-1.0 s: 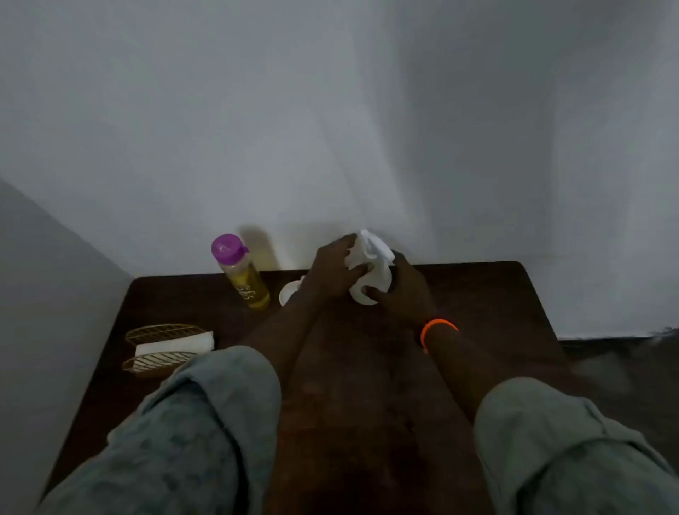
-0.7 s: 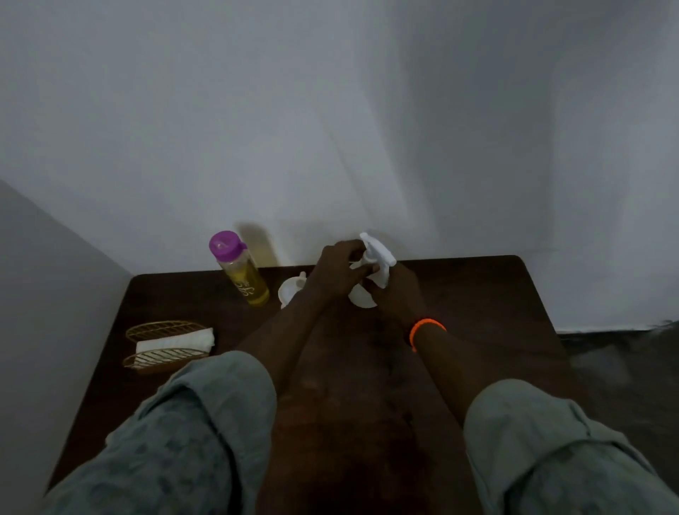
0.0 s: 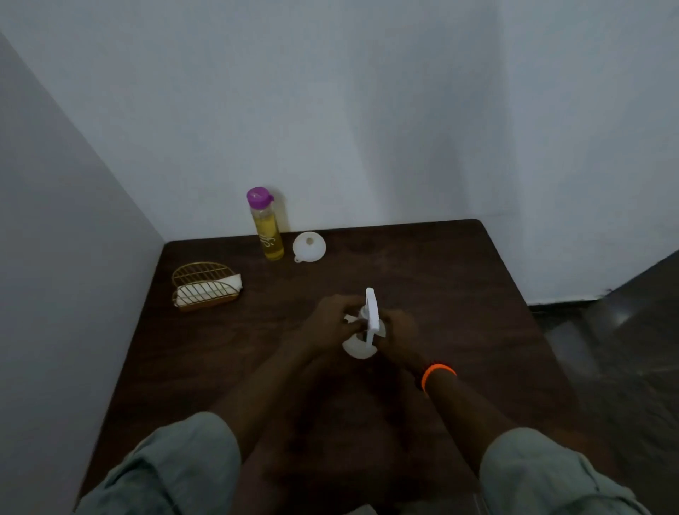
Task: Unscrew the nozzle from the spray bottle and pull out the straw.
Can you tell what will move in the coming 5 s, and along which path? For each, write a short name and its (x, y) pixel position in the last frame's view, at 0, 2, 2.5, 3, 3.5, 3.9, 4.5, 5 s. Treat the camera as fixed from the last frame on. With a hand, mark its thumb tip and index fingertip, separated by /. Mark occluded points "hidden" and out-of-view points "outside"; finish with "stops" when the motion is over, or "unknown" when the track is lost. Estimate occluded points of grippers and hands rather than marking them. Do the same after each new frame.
translucent white spray bottle body: (362, 343) (356, 355) (357, 353) (355, 335) (354, 342) stops
white trigger nozzle with straw: (371, 312) (363, 323) (366, 311) (329, 403) (333, 436) (349, 423) (302, 419) hidden
left hand: (370, 320)/(372, 316) (361, 333)/(353, 323) (373, 310)/(361, 289) (342, 401)/(358, 373) (354, 411)/(364, 406) (358, 424)/(373, 422) (317, 415)/(333, 379) unknown
right hand: (362, 334)/(367, 320) (361, 345)/(366, 333) (348, 345)/(361, 322) (348, 346)/(358, 327) (348, 344)/(355, 335) (346, 345)/(356, 330) (347, 346)/(358, 329) (350, 345)/(363, 341)

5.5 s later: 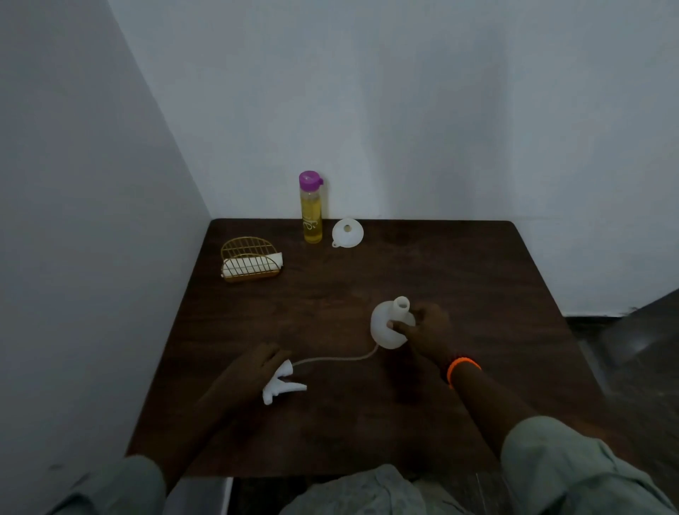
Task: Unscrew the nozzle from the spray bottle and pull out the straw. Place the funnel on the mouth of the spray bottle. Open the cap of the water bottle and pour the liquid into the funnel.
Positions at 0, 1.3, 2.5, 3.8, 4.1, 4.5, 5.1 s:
white plastic funnel: (347, 233) (347, 233) (369, 236) (405, 292) stops
right hand: (389, 323)/(398, 318) (433, 313)/(430, 285) (386, 227)/(382, 225) (428, 286)/(424, 286) (437, 255)/(435, 277) (377, 244)/(380, 241) (311, 205)/(309, 190)

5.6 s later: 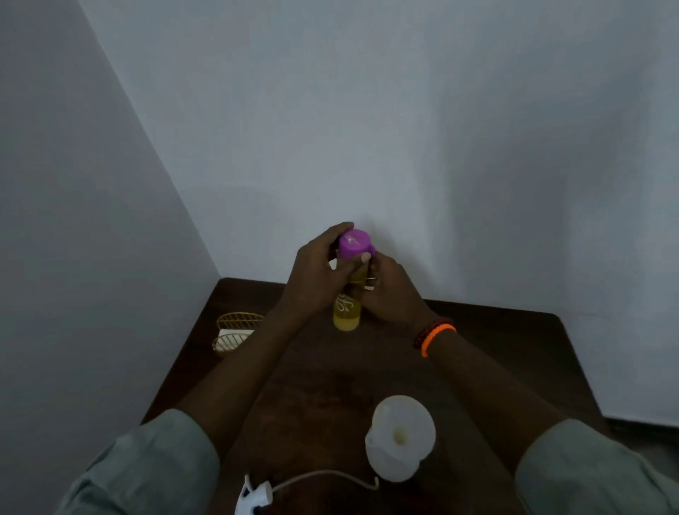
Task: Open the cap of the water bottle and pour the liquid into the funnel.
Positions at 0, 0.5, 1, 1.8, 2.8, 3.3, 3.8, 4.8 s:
clear water bottle: (349, 297) (374, 332) (377, 345) (392, 340) (378, 347) (376, 333) (396, 328) (456, 375)
purple bottle cap: (354, 243) (376, 270) (383, 297) (399, 302) (379, 307) (349, 286) (309, 402) (303, 420)
left hand: (365, 254)/(349, 223) (392, 281)/(371, 243) (406, 303)/(376, 266) (392, 305)/(375, 280) (381, 320)/(371, 271) (368, 297)/(351, 253) (315, 414)/(311, 383) (382, 423)/(384, 432)
right hand: (340, 282)/(345, 257) (360, 310)/(372, 290) (362, 329)/(382, 305) (371, 325)/(395, 308) (357, 334)/(379, 310) (354, 335)/(372, 310) (376, 332)/(395, 307) (434, 382)/(454, 355)

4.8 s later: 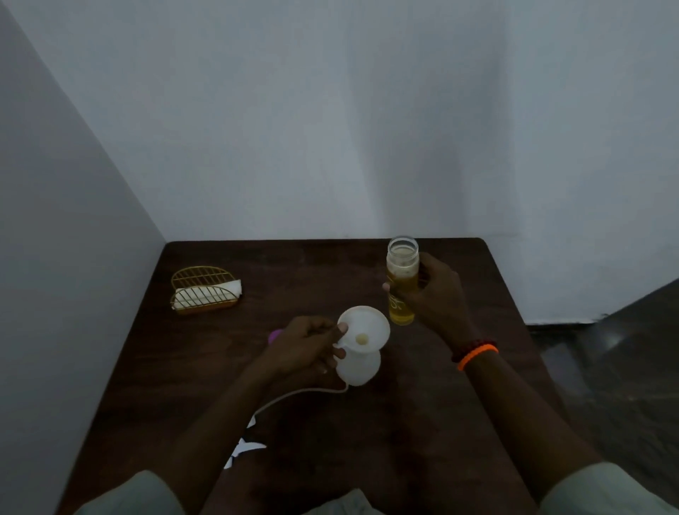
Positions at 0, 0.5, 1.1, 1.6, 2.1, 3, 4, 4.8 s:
clear water bottle: (402, 281) (411, 304) (418, 302) (418, 309) (420, 305) (423, 301) (424, 297) (426, 296)
right hand: (385, 286)/(399, 263) (403, 323)/(407, 277) (410, 319)/(400, 274) (412, 325)/(395, 282) (415, 324)/(396, 279) (418, 317)/(401, 276) stops

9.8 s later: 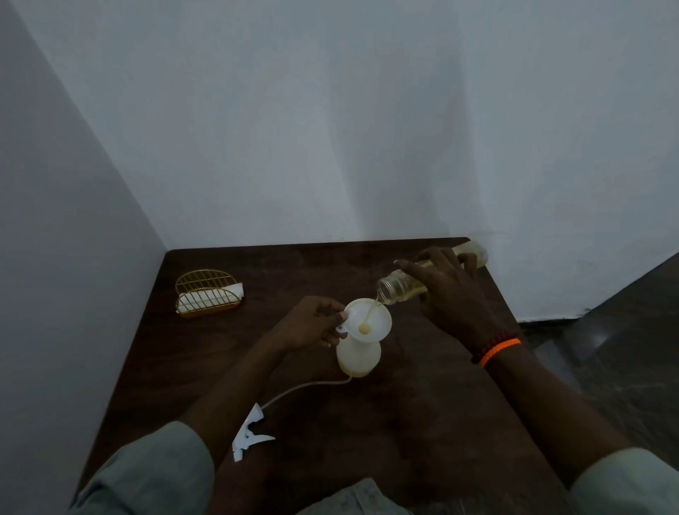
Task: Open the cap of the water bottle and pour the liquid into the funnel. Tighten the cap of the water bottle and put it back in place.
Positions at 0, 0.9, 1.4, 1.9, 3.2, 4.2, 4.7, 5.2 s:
clear water bottle: (428, 274) (429, 273) (430, 270) (422, 281) (387, 269) (375, 268) (376, 279) (374, 275)
purple bottle cap: hidden hidden hidden hidden (290, 337) (371, 227) (376, 233) (375, 231)
left hand: (344, 314)/(349, 316) (346, 313)/(349, 315) (345, 314)/(349, 315) (345, 314)/(348, 313) (296, 344)/(287, 326) (376, 242)/(369, 209) (401, 249)/(411, 221) (395, 244)/(390, 212)
right hand: (425, 294)/(403, 262) (426, 294)/(403, 260) (428, 291)/(405, 257) (417, 301)/(397, 266) (375, 278)/(381, 252) (363, 270)/(365, 251) (359, 271)/(364, 251) (362, 262)/(362, 249)

